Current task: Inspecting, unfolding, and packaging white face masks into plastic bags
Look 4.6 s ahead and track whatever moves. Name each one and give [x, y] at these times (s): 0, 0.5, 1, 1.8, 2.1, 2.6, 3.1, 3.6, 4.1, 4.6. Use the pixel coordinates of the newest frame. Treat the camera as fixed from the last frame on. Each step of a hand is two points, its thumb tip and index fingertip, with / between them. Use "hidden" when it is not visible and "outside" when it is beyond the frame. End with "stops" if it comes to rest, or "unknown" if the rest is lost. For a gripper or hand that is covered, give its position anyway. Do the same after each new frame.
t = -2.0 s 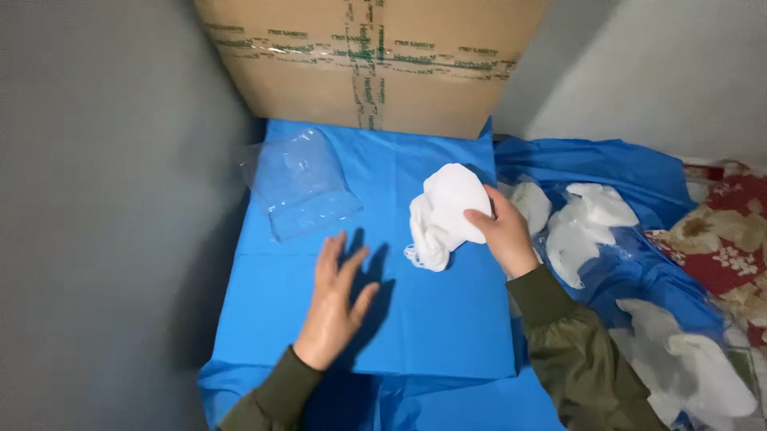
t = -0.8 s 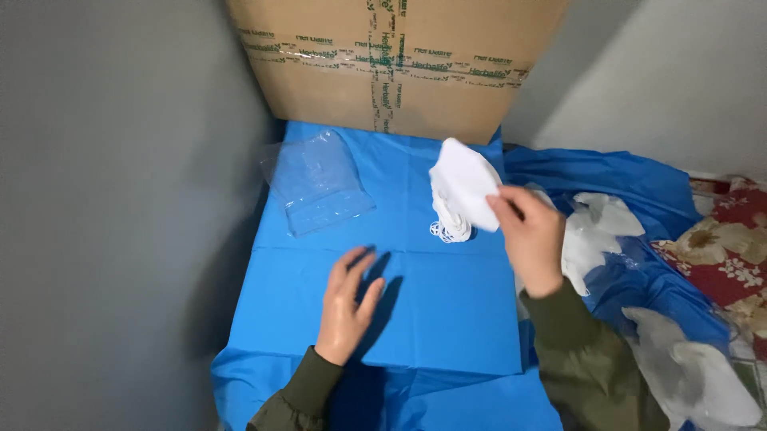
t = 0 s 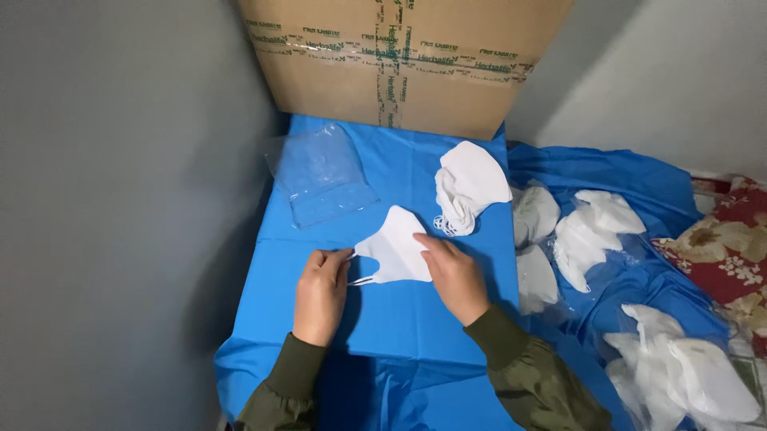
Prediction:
white face mask: [477, 175] [477, 175] [477, 175] [474, 167] [475, 167] [458, 190] [402, 244] stops
left hand: [343, 262]/[349, 252] [339, 265]/[349, 257] [349, 265]/[347, 252] [353, 260]/[349, 252] [352, 259]/[350, 251] [351, 258]/[332, 227] [344, 265]/[350, 250] [341, 265]/[348, 256] [356, 266]/[349, 251] [357, 261]/[349, 249]
right hand: [426, 252]/[415, 234] [429, 254]/[423, 248] [438, 245]/[431, 230] [481, 186]/[504, 157] [496, 178]/[503, 163] [496, 201]/[494, 194] [433, 254]/[432, 228] [427, 254]/[418, 242] [461, 211]/[454, 199] [474, 188]/[501, 160]

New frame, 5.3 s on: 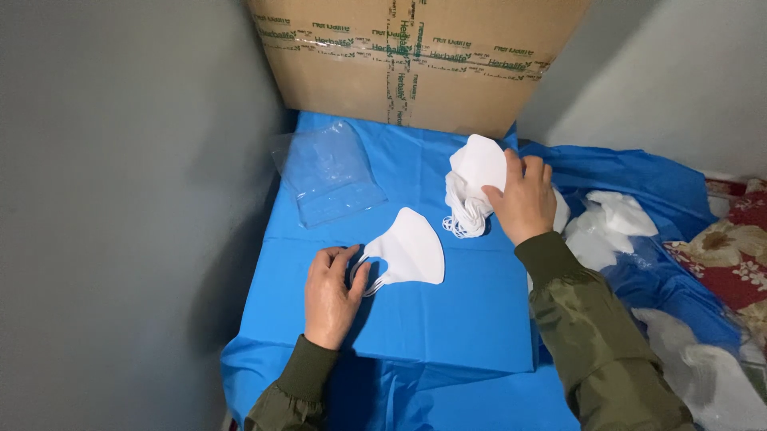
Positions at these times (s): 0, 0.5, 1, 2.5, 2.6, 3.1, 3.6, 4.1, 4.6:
white face mask: [481, 166] [469, 180] [413, 241] [411, 247] [411, 247] [411, 247] [411, 247] hidden hidden
white face mask: hidden hidden [484, 173] [484, 173] [484, 173] [482, 170] [484, 166] [420, 238] [407, 246]
left hand: [365, 263]/[356, 250] [361, 258]/[355, 243] [356, 259]/[356, 240] [364, 259]/[356, 246] [364, 259]/[356, 246] [364, 260]/[357, 247] [362, 260]/[355, 246] [368, 261]/[360, 232] [364, 272]/[361, 250]
right hand: [487, 189]/[512, 153] [502, 182]/[504, 178] [446, 250]/[446, 219] [496, 183]/[522, 155] [494, 182]/[519, 158] [494, 188]/[512, 167] [509, 170]/[507, 166] [451, 250]/[456, 213] [431, 257]/[431, 232]

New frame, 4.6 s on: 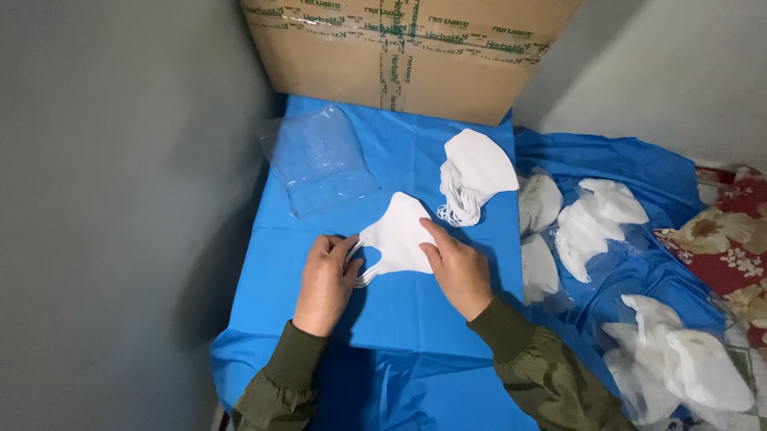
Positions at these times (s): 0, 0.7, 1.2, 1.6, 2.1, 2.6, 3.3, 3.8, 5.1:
white face mask: [481, 163] [481, 163] [481, 163] [476, 157] [475, 156] [414, 221] [399, 237] stops
left hand: [356, 262]/[353, 240] [359, 253]/[348, 236] [358, 249]/[347, 234] [357, 249]/[348, 234] [357, 252]/[348, 236] [362, 251]/[356, 223] [347, 258]/[353, 243] [360, 253]/[348, 236] [357, 250]/[348, 236]
right hand: [424, 247]/[424, 221] [483, 190]/[485, 173] [488, 177]/[509, 154] [489, 176]/[507, 159] [504, 165]/[502, 161] [447, 239]/[451, 203] [428, 251]/[421, 232] [474, 198]/[473, 181] [507, 162]/[508, 157]

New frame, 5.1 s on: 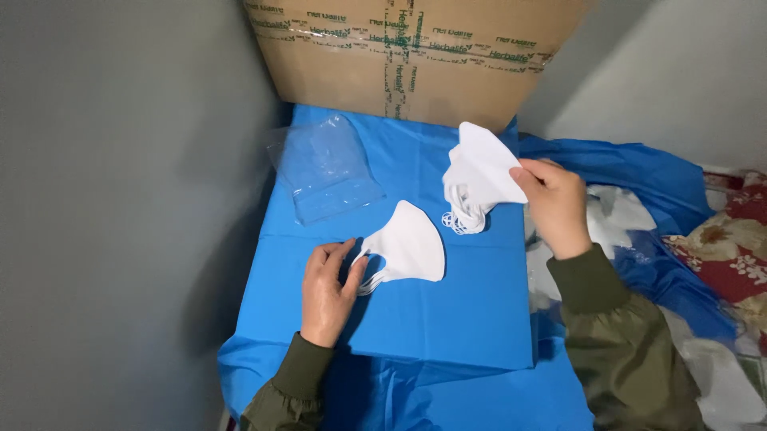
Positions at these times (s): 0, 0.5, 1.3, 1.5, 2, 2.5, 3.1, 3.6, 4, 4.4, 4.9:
white face mask: [485, 166] [421, 228] [405, 244] [407, 243] [411, 243] [411, 243] [411, 243] hidden hidden hidden hidden
white face mask: hidden [485, 172] [485, 172] [485, 172] [485, 172] [482, 166] [484, 164] [418, 229] [408, 242] [407, 243] [413, 245]
left hand: [362, 258]/[353, 243] [377, 254]/[368, 225] [353, 262]/[359, 248] [360, 262]/[357, 243] [364, 255]/[352, 238] [364, 254]/[353, 239] [362, 254]/[352, 238] [367, 246]/[362, 220] [362, 265]/[360, 243] [356, 262]/[358, 247] [365, 254]/[352, 234]
right hand: [512, 169]/[513, 165] [455, 238]/[459, 209] [432, 251]/[427, 238] [438, 253]/[431, 239] [499, 176]/[521, 150] [494, 182]/[515, 159] [514, 166]/[515, 162] [453, 241]/[455, 214] [434, 249]/[427, 224] [438, 251]/[428, 235] [497, 181]/[509, 157]

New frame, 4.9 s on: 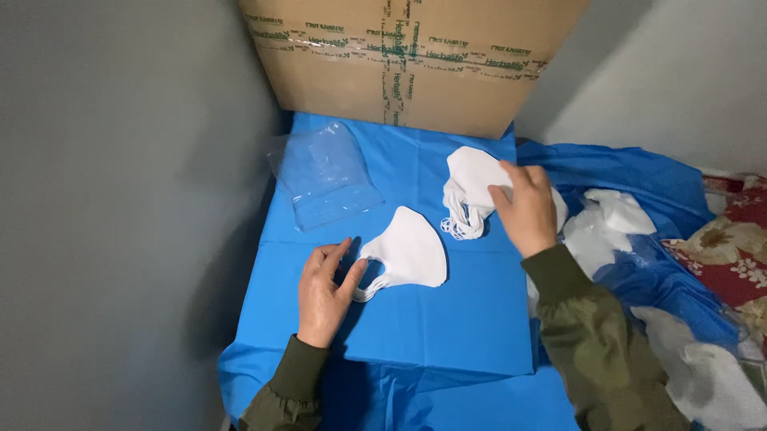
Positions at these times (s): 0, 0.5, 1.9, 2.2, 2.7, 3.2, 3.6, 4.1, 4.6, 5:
white face mask: [477, 176] [478, 173] [456, 209] [421, 239] [424, 240] [411, 248] [406, 249] [412, 248] stops
left hand: [364, 261]/[351, 241] [361, 258]/[350, 243] [371, 268]/[343, 218] [374, 263]/[367, 239] [366, 260]/[365, 243] [359, 264]/[359, 246] [357, 274]/[358, 254] [366, 265]/[351, 244] stops
right hand: [495, 187]/[506, 164] [487, 190]/[511, 163] [485, 210]/[493, 202] [459, 245]/[458, 226] [462, 245]/[463, 216] [441, 246]/[432, 226] [437, 252]/[426, 238] [463, 224]/[460, 207] [491, 186]/[511, 165] [490, 189]/[510, 161]

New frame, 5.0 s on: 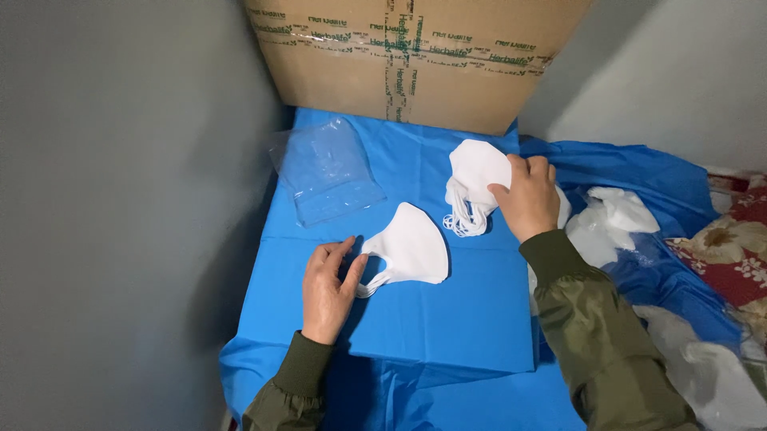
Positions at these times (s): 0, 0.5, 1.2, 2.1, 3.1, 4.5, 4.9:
white face mask: [482, 170] [474, 176] [415, 242] [409, 245] [413, 244] hidden hidden
white face mask: hidden hidden [485, 174] [485, 174] [485, 174] [423, 224] [411, 242]
left hand: [363, 253]/[353, 239] [361, 254]/[350, 236] [360, 255]/[361, 237] [359, 265]/[360, 247] [366, 256]/[355, 241] [374, 250]/[366, 219] [367, 261]/[364, 239]
right hand: [493, 186]/[514, 159] [506, 177]/[508, 172] [449, 245]/[448, 220] [439, 250]/[429, 235] [494, 187]/[517, 161] [460, 242]/[462, 209] [444, 256]/[439, 232]

